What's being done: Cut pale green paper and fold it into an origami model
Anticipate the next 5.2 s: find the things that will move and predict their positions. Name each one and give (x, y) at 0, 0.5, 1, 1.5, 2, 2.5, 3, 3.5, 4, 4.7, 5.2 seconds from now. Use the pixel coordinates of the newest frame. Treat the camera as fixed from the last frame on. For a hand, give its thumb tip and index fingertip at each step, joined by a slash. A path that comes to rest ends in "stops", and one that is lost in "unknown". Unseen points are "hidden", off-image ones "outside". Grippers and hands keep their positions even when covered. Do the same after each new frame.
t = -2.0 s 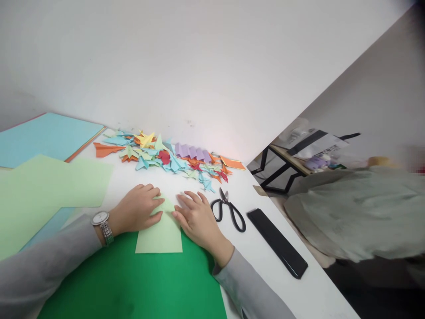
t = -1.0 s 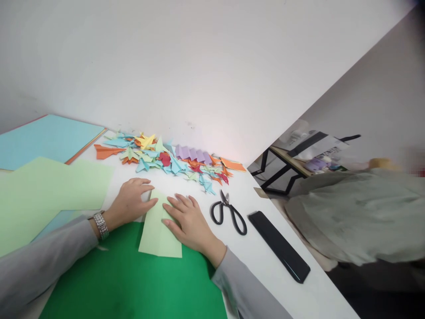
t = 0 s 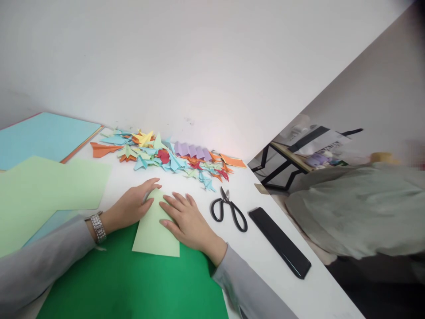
left hand: (152, 197)/(162, 181) (156, 203)/(167, 193) (155, 205)/(169, 204) (157, 204)/(169, 205) (160, 207)/(163, 212) stops
right hand: (162, 222)/(158, 204) (162, 222)/(159, 202) (161, 222)/(162, 200) (171, 209)/(164, 198) (171, 208)/(166, 201) (172, 209)/(165, 199) (169, 209)/(165, 200) (169, 210)/(166, 197) stops

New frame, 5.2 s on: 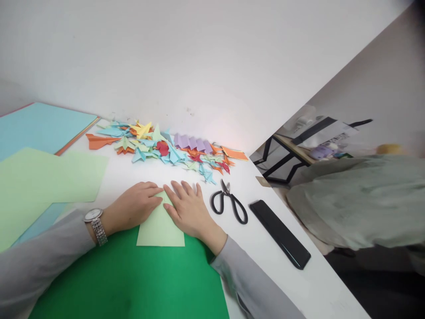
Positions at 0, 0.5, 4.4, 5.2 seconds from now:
left hand: (157, 202)/(161, 205) (157, 202)/(160, 204) (157, 209)/(160, 204) (155, 192)/(146, 195)

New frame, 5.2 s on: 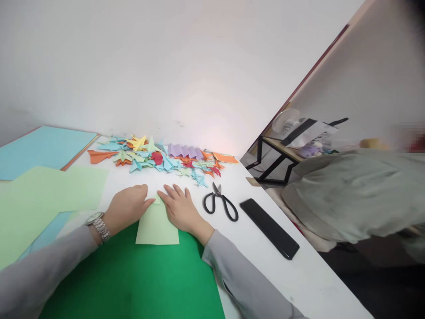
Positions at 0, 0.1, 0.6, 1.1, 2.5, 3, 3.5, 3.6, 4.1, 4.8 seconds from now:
pale green folded paper: (157, 219) (157, 219) (160, 218) (160, 222) (162, 227) (163, 227) (162, 226) (162, 227) (160, 225) (155, 237)
left hand: (151, 197)/(143, 200) (154, 196)/(146, 200) (164, 192)/(157, 195) (165, 194)/(160, 199) (167, 199)/(166, 204) (166, 195)/(165, 204) (167, 196)/(163, 204) (167, 196)/(162, 205) (166, 197)/(162, 204) (167, 203)/(155, 210)
right hand: (167, 204)/(158, 192) (167, 204)/(158, 192) (169, 196)/(173, 203) (165, 202)/(175, 207) (163, 204)/(168, 212) (164, 204)/(166, 210) (164, 204)/(166, 209) (163, 205)/(166, 209) (164, 201)/(170, 208) (165, 200)/(170, 206)

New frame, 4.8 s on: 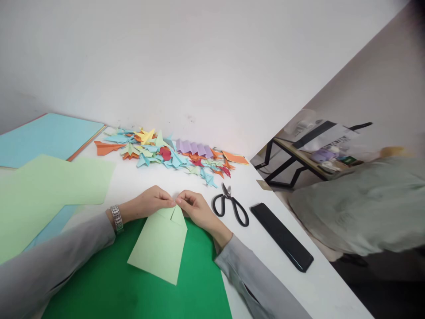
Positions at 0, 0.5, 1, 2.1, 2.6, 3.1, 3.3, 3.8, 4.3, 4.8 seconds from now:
pale green folded paper: (163, 238) (164, 240) (180, 225) (150, 243) (148, 243) (148, 242) (148, 241) (150, 240) stops
left hand: (177, 203)/(163, 209) (171, 203)/(159, 205) (162, 198)/(160, 204) (169, 212)/(158, 215) (168, 213)/(157, 215) (169, 213)/(157, 214) (169, 212)/(157, 215) (169, 211)/(159, 214) (177, 214)/(158, 209) (176, 215)/(157, 206)
right hand: (175, 199)/(178, 206) (177, 201)/(182, 204) (193, 192)/(195, 195) (178, 208)/(179, 213) (179, 211)/(179, 214) (179, 210)/(180, 213) (179, 208)/(180, 212) (182, 207)/(179, 211) (175, 212)/(182, 211) (175, 205)/(178, 211)

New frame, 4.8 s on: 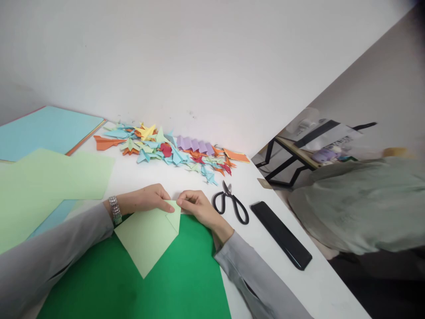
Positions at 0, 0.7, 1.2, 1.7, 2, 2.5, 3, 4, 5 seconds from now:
pale green folded paper: (152, 233) (161, 224) (173, 213) (176, 217) (170, 224) (169, 219) (174, 214) (170, 211) (168, 213)
left hand: (176, 212)/(156, 203) (178, 199)/(167, 204) (177, 196)/(169, 204) (177, 191)/(168, 200) (175, 189)/(158, 199) (174, 190)/(162, 197) (173, 190)/(171, 189) (172, 188)/(168, 178) (169, 182)/(167, 182)
right hand: (176, 202)/(178, 208) (178, 195)/(180, 202) (182, 188)/(183, 194) (180, 191)/(182, 197) (174, 197)/(176, 202) (177, 192)/(177, 199) (182, 189)/(180, 188) (181, 190)/(181, 186) (179, 193)/(177, 189)

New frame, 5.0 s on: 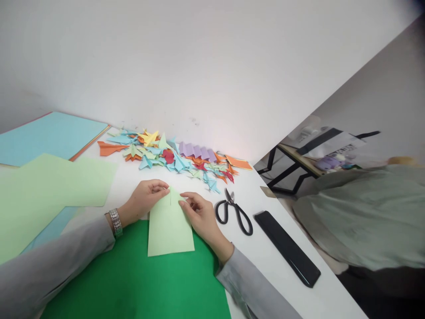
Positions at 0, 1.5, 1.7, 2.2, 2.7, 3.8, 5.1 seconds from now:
left hand: (171, 190)/(169, 189) (167, 206)/(170, 206) (168, 206)/(170, 206) (168, 205)/(171, 206) (169, 205)/(171, 202) (168, 205)/(176, 199) (168, 204)/(171, 204)
right hand: (182, 201)/(179, 197) (181, 205)/(182, 206) (181, 206)/(182, 206) (180, 209)/(178, 209) (175, 213)/(173, 210) (180, 216)/(170, 209) (180, 219)/(171, 216)

